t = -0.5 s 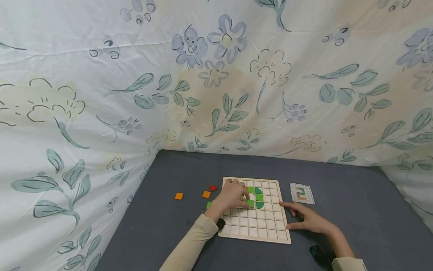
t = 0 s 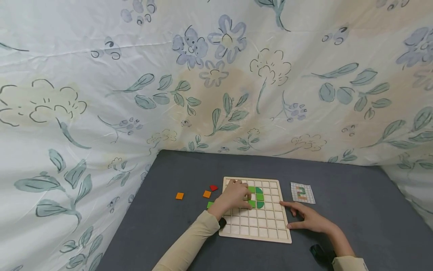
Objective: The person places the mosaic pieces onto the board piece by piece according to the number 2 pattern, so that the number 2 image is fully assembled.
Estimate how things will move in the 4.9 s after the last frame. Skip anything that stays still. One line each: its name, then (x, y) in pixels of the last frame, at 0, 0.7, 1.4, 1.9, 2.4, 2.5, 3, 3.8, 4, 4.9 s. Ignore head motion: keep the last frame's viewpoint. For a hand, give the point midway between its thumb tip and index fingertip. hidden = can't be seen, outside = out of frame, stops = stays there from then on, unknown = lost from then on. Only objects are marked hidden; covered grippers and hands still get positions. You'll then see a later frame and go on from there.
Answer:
left hand: (253, 206) (252, 205) (250, 204) (239, 198) (228, 193) (226, 192) (218, 190) (215, 189) (216, 189) (219, 189)

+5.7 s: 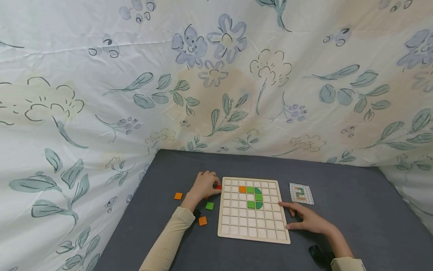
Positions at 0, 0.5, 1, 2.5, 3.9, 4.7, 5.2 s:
red quarter-circle tile: (219, 187) (225, 188) (233, 192) (241, 201) stops
left hand: (222, 190) (228, 192) (236, 196) (244, 206) (243, 207) (235, 203) (228, 201)

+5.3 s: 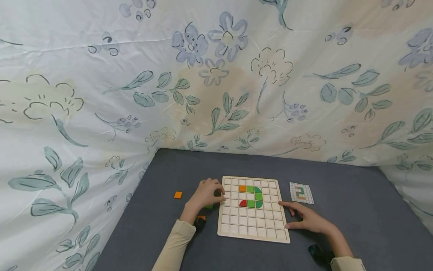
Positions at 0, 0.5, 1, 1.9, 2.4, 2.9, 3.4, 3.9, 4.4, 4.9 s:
green square tile: (209, 206) (209, 206) (209, 204) (210, 204) (212, 202) (220, 202) (226, 206) (233, 207) (238, 209) (242, 211)
left hand: (226, 199) (219, 201) (213, 205) (210, 206) (212, 204) (220, 205) (227, 209) (234, 210) (240, 212) (242, 214)

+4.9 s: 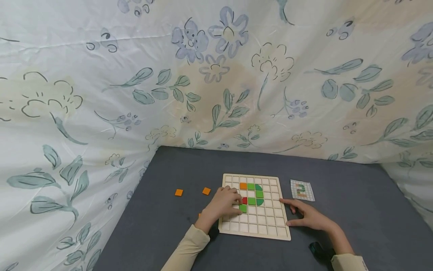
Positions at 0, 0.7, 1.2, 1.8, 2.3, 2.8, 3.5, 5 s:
left hand: (243, 211) (244, 211) (244, 211) (240, 209) (231, 204) (223, 200) (211, 196) (206, 194)

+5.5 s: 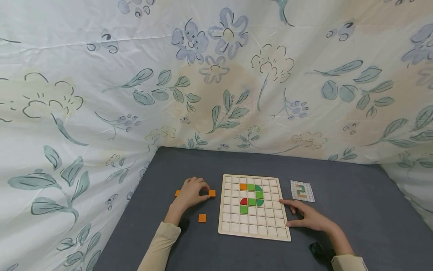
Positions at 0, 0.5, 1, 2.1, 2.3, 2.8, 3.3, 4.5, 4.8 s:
orange square tile: (212, 193) (224, 198) (232, 204) (243, 216) stops
left hand: (211, 195) (223, 200) (232, 206) (242, 217) (243, 219) (243, 221) (240, 217) (217, 204) (212, 203)

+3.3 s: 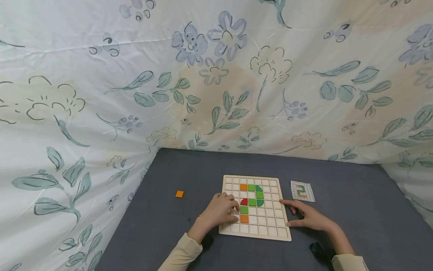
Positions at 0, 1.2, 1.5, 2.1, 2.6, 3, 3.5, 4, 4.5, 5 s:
orange square tile: (179, 194) (179, 194) (179, 194) (179, 194) (179, 194) (179, 194) (180, 194) (180, 196) (186, 196) (197, 196)
left hand: (240, 217) (218, 205) (212, 204) (202, 202) (192, 200) (185, 197) (179, 196) (179, 198) (185, 199) (196, 199)

